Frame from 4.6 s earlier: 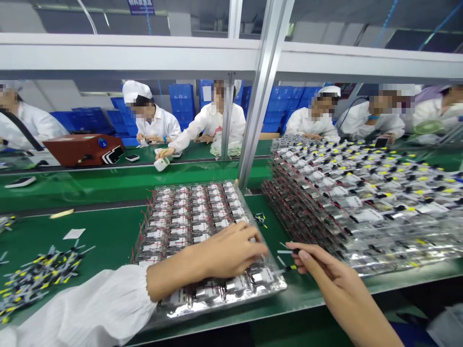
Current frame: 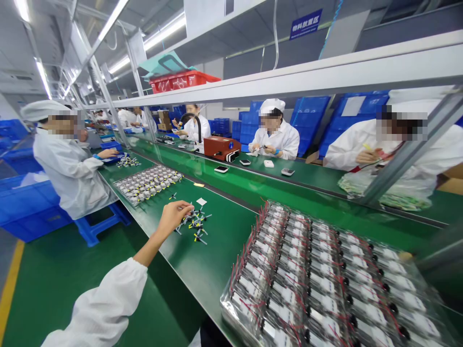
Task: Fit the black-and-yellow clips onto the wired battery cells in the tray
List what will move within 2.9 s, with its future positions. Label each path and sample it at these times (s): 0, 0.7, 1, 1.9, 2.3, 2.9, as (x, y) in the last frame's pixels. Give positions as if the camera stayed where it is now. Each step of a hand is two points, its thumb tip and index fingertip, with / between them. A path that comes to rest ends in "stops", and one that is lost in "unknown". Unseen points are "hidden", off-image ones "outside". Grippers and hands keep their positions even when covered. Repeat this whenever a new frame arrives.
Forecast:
black-and-yellow clip: (190, 208) hidden hidden outside outside outside

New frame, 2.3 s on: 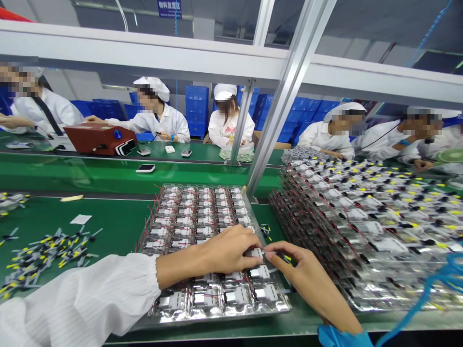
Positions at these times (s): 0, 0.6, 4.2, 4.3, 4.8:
black-and-yellow clip: hidden hidden hidden (285, 239) (268, 239)
left hand: (264, 264)/(261, 252) (264, 262)/(260, 253) (262, 239)/(266, 239) (250, 242)/(259, 243) (256, 250)/(257, 241)

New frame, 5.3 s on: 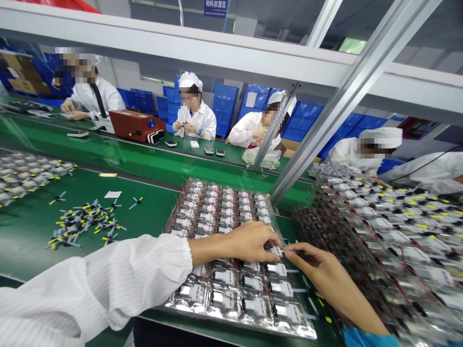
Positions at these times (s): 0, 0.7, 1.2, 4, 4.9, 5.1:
black-and-yellow clip: hidden hidden hidden (244, 245) (295, 237) (290, 237)
left hand: (279, 261)/(281, 249) (280, 260)/(281, 251) (282, 261)/(283, 247) (245, 234)/(229, 250) (264, 241)/(279, 243) (275, 243)/(278, 237)

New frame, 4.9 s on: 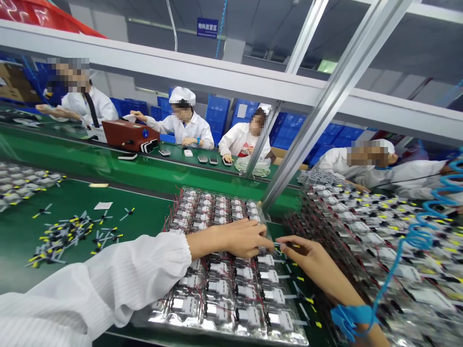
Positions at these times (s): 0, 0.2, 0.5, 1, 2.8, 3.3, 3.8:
black-and-yellow clip: hidden hidden hidden hidden (117, 226) (106, 231) (220, 229)
left hand: (257, 248)/(271, 250) (267, 251)/(270, 244) (268, 252)/(269, 240) (269, 252)/(268, 243) (111, 233)/(117, 232) (98, 232)/(108, 232) (222, 221)/(219, 228)

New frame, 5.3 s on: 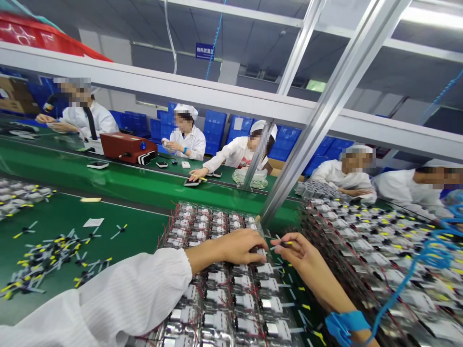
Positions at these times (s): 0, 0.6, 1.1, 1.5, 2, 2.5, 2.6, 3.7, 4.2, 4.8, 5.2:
black-and-yellow clip: (282, 243) (279, 250) (277, 249) (276, 252) (276, 254) (276, 254) (276, 255) hidden hidden hidden hidden
black-and-yellow clip: hidden hidden hidden hidden hidden hidden hidden hidden (100, 243) (254, 234) (287, 242)
left hand: (266, 263)/(267, 252) (266, 263)/(268, 252) (266, 264)/(265, 252) (266, 264)/(264, 254) (266, 265)/(264, 255) (266, 263)/(264, 256) (266, 263)/(264, 255) (211, 227)/(218, 225) (100, 245)/(101, 241) (240, 236)/(241, 240) (252, 240)/(264, 246)
right hand: (276, 244)/(284, 243) (272, 251)/(269, 249) (269, 250)/(266, 250) (271, 254)/(268, 258) stops

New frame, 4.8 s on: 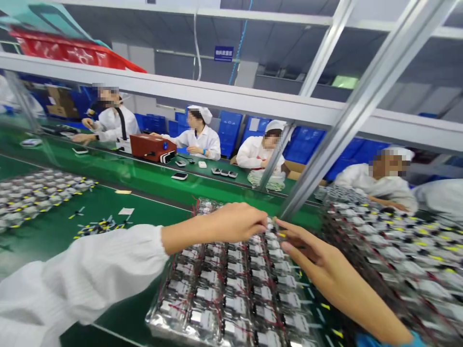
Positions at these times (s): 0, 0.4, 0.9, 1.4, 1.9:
black-and-yellow clip: (274, 228) (307, 241) (293, 237) (289, 239) (288, 240)
left hand: (261, 229)/(261, 233) (270, 236)/(282, 243) (280, 245)/(280, 241) stops
right hand: (284, 246)/(276, 226) (307, 237)/(299, 242) (287, 238)/(285, 241) (283, 238)/(281, 242) (282, 238)/(281, 243)

